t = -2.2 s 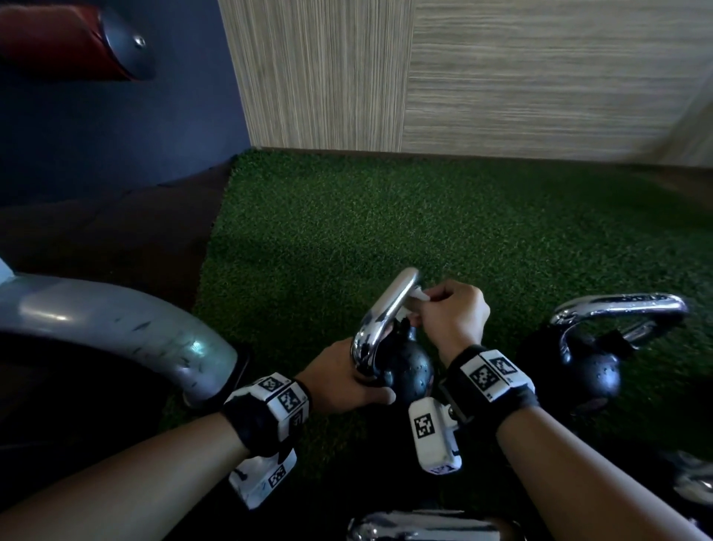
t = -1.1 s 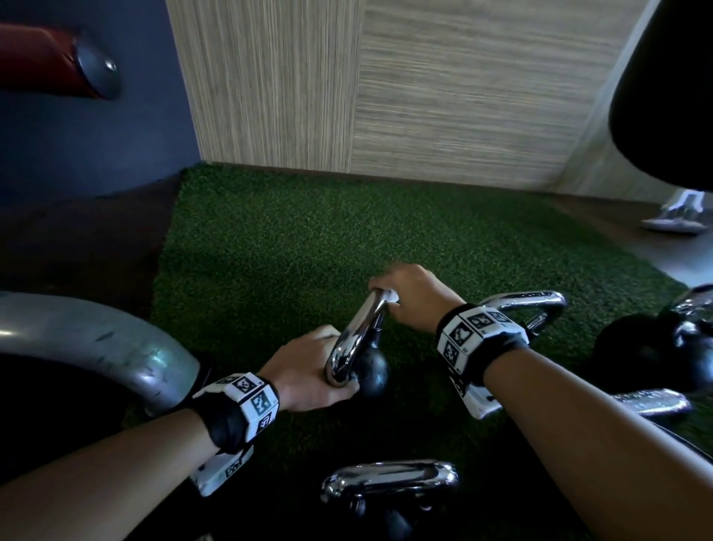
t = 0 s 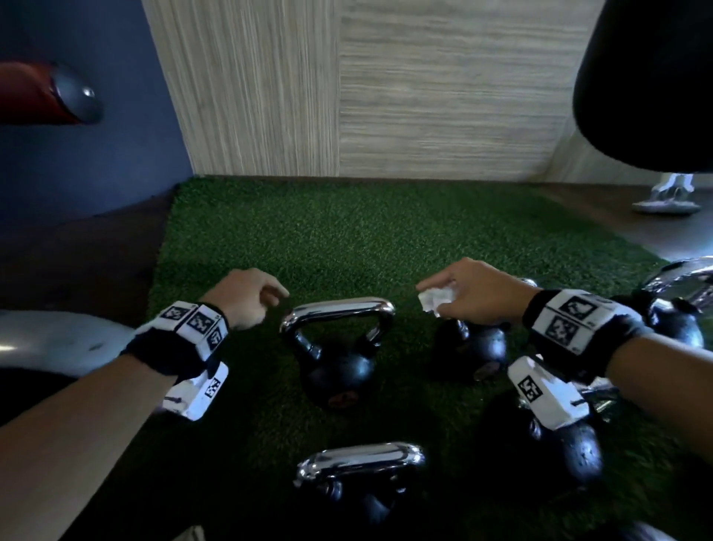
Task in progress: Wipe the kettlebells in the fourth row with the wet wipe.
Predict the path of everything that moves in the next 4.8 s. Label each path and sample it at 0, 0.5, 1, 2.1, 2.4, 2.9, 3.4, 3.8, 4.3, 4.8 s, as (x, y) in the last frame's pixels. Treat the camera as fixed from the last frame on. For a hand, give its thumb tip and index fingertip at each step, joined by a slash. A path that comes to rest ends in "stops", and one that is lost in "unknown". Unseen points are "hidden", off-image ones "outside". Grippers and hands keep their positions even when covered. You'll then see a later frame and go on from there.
white wet wipe: (435, 299) (544, 264) (519, 271) (542, 288) (534, 307) (563, 280) (541, 248) (522, 261) (503, 279) (481, 282)
small black kettlebell with chrome handle: (474, 340) (474, 340) (474, 340) (498, 330) (502, 328) (542, 326) (542, 326) (542, 326) (475, 331) (475, 334)
left hand: (256, 312)/(290, 303) (388, 308)/(400, 307) (475, 351)/(430, 332) (485, 340)/(451, 323) (486, 340)/(450, 325) (471, 345)/(474, 345) (529, 231)/(533, 247) (518, 243)/(518, 250) (508, 276)/(502, 265) (480, 283)/(478, 270)
right hand: (439, 310)/(419, 294) (539, 273)/(526, 265) (520, 270)/(509, 263) (540, 297)/(539, 283) (528, 319)/(530, 302) (568, 282)/(556, 275) (556, 252)/(549, 230) (533, 262)/(536, 228) (508, 331)/(502, 312) (504, 334)/(494, 313)

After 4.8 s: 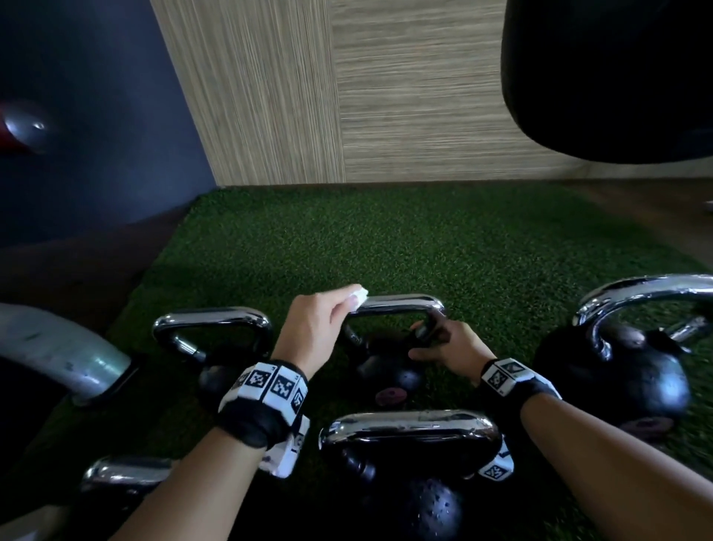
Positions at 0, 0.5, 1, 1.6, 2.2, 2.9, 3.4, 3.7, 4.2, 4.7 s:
white wet wipe: (358, 298) (330, 320) (344, 352) (374, 309) (377, 295) (379, 307) (377, 359) (380, 369) (347, 283) (371, 253)
left hand: (352, 298)/(358, 284) (326, 319)/(329, 304) (351, 344)/(354, 355) (376, 310)/(375, 305) (381, 295)/(381, 290) (374, 311)/(375, 302) (377, 367)/(379, 352) (382, 376)/(382, 361) (345, 287)/(339, 279) (358, 240)/(370, 252)
right hand: (407, 358)/(410, 332) (408, 358)/(413, 337) (409, 359)/(412, 335) (418, 367)/(403, 364) (396, 353)/(391, 332) (391, 356)/(394, 338) (391, 359)/(397, 338) (393, 358)/(398, 337) (419, 295)/(411, 277) (373, 257)/(371, 236)

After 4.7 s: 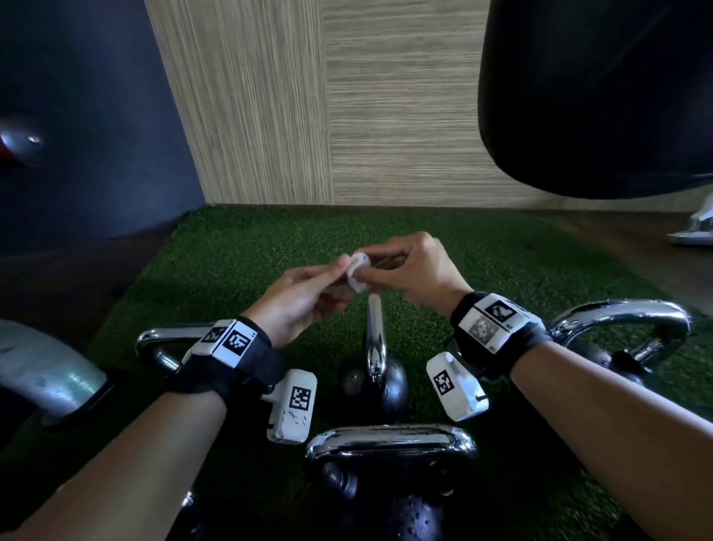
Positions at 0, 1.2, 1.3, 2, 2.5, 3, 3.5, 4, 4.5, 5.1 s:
white wet wipe: (358, 272) (390, 316) (390, 325) (373, 320) (367, 326) (376, 360) (373, 372) (371, 356) (385, 321) (390, 330)
left hand: (346, 259)/(357, 271) (389, 413)/(385, 355) (392, 409)/(385, 358) (390, 392)/(383, 343) (390, 383)/(384, 342) (378, 400)/(384, 366) (385, 408)/(388, 369) (386, 407)/(383, 362) (379, 408)/(376, 370) (383, 408)/(377, 376)
right hand: (359, 276)/(358, 256) (388, 313)/(388, 312) (386, 324)/(389, 321) (375, 324)/(372, 306) (366, 332)/(375, 320) (374, 359)/(367, 351) (366, 368)/(358, 368) (369, 357)/(368, 348) (376, 330)/(388, 322) (381, 326)/(396, 328)

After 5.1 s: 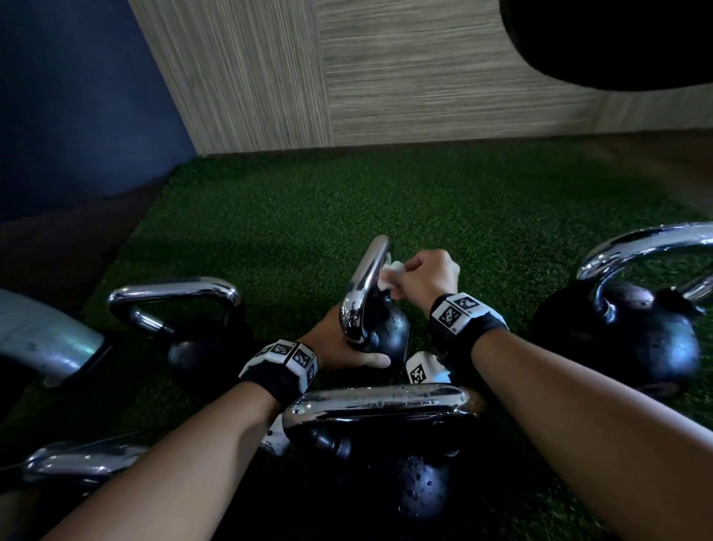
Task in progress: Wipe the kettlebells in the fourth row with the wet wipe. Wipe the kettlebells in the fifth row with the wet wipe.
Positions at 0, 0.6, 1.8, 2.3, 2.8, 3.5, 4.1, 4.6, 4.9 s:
white wet wipe: (391, 277) (389, 281) (413, 261) (440, 307) (414, 393) (435, 393) (501, 436) (493, 463) (488, 462)
small black kettlebell with chrome handle: (375, 311) (375, 315) (368, 314) (363, 328) stops
medium black kettlebell with chrome handle: (391, 460) (391, 460) (391, 460) (391, 460) (387, 470) (389, 472) (388, 483) (388, 499) (376, 536)
left hand: (386, 361)/(379, 327) (368, 369)/(375, 319) (320, 298)/(339, 256) (262, 405)/(309, 384) (370, 510)/(357, 427) (374, 511)/(356, 399) (374, 511)/(357, 401) (376, 510)/(355, 425) (303, 500)/(308, 497)
right hand: (381, 273)/(399, 275) (385, 283)/(396, 281) (411, 278)/(408, 275) (445, 335)/(403, 307) (403, 413)/(394, 387) (444, 401)/(426, 407) (483, 461)/(495, 426) (483, 487)/(494, 455) (484, 486)/(467, 439)

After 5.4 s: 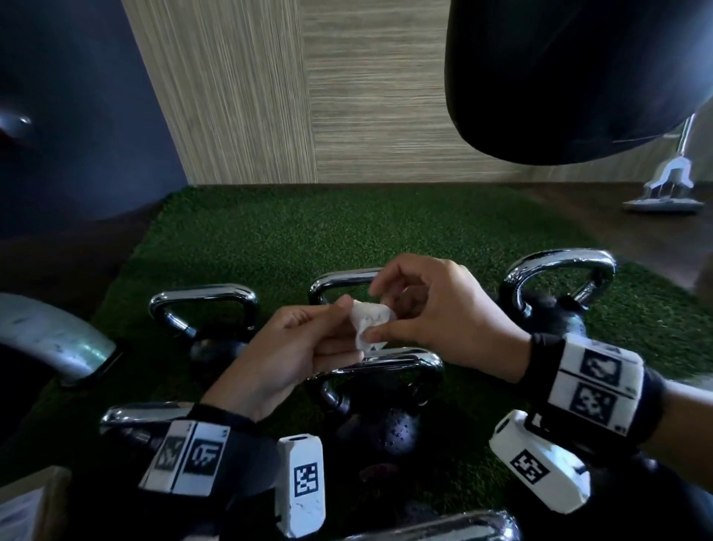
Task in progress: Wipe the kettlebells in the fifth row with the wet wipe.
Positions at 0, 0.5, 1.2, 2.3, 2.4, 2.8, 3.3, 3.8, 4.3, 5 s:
white wet wipe: (370, 325) (355, 330) (354, 361) (313, 404) (313, 401) (342, 352) (347, 345) (353, 346) (360, 351) (383, 419)
medium black kettlebell with chrome handle: (379, 413) (379, 413) (380, 407) (375, 413) (376, 411) (369, 390) stops
left hand: (349, 306)/(371, 321) (349, 327)/(356, 312) (347, 367)/(351, 344) (325, 407)/(322, 405) (326, 401)/(322, 398) (350, 349)/(340, 355) (349, 339)/(342, 338) (351, 344)/(350, 343) (363, 360)/(354, 335) (382, 426)/(376, 408)
right hand: (363, 343)/(374, 298) (445, 390)/(432, 321) (403, 421)/(406, 391) (407, 426)/(403, 393) (416, 433)/(409, 400) (428, 438)/(425, 438) (374, 406)/(376, 373) stops

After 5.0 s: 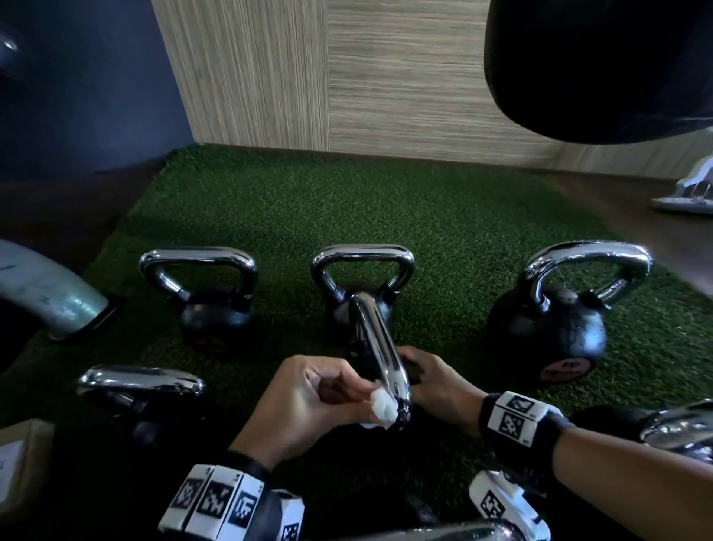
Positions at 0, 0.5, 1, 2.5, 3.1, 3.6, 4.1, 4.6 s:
white wet wipe: (382, 408) (378, 421) (341, 302) (385, 331) (385, 293) (377, 322) (375, 327) (372, 380)
medium black kettlebell with chrome handle: (373, 374) (371, 371) (365, 378) (371, 376) (372, 367) (368, 362) (368, 353) (367, 357)
left hand: (381, 416)/(375, 396) (382, 435)/(384, 414) (329, 300)/(334, 302) (381, 429)/(367, 339) (377, 415)/(391, 353) (376, 410)/(374, 351) (378, 394)/(381, 323) (371, 405)/(375, 375)
right hand: (377, 392)/(379, 354) (377, 389)/(381, 356) (379, 313)/(370, 271) (374, 335)/(376, 327) (380, 301)/(379, 284) (379, 325)/(373, 304) (374, 337)/(376, 312) (367, 390)/(365, 363)

